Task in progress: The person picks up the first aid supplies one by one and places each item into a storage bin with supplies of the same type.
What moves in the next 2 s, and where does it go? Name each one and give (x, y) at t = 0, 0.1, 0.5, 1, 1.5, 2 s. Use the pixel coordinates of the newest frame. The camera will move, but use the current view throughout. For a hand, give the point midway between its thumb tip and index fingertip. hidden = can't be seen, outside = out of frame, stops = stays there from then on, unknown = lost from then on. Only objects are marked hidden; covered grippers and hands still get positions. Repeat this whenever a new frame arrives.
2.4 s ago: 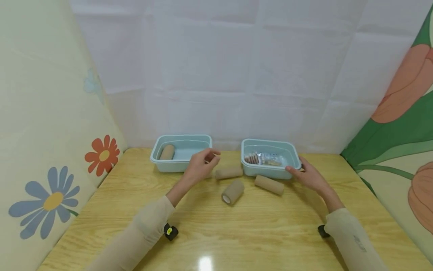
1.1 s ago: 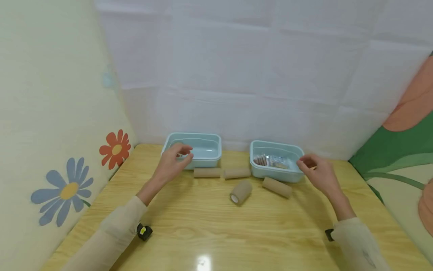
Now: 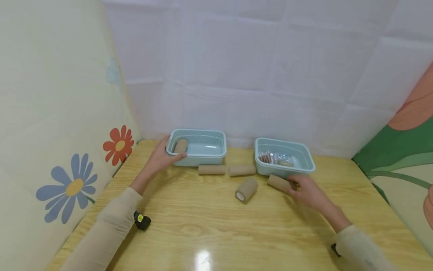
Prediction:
tan bandage roll: (281, 184) (281, 184) (281, 184) (281, 185) (280, 184) (271, 177)
right hand: (271, 183) (270, 184) (270, 185) (269, 185) (267, 185) (261, 179)

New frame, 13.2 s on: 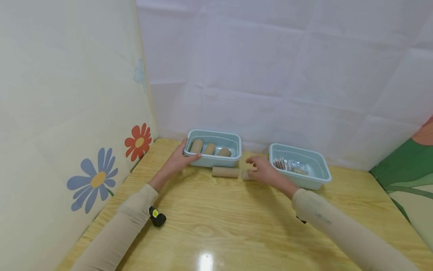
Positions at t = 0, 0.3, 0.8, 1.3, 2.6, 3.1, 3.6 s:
slim tan bandage roll: (252, 175) (252, 175) (252, 175) (252, 174) (250, 174) (249, 175) (248, 167)

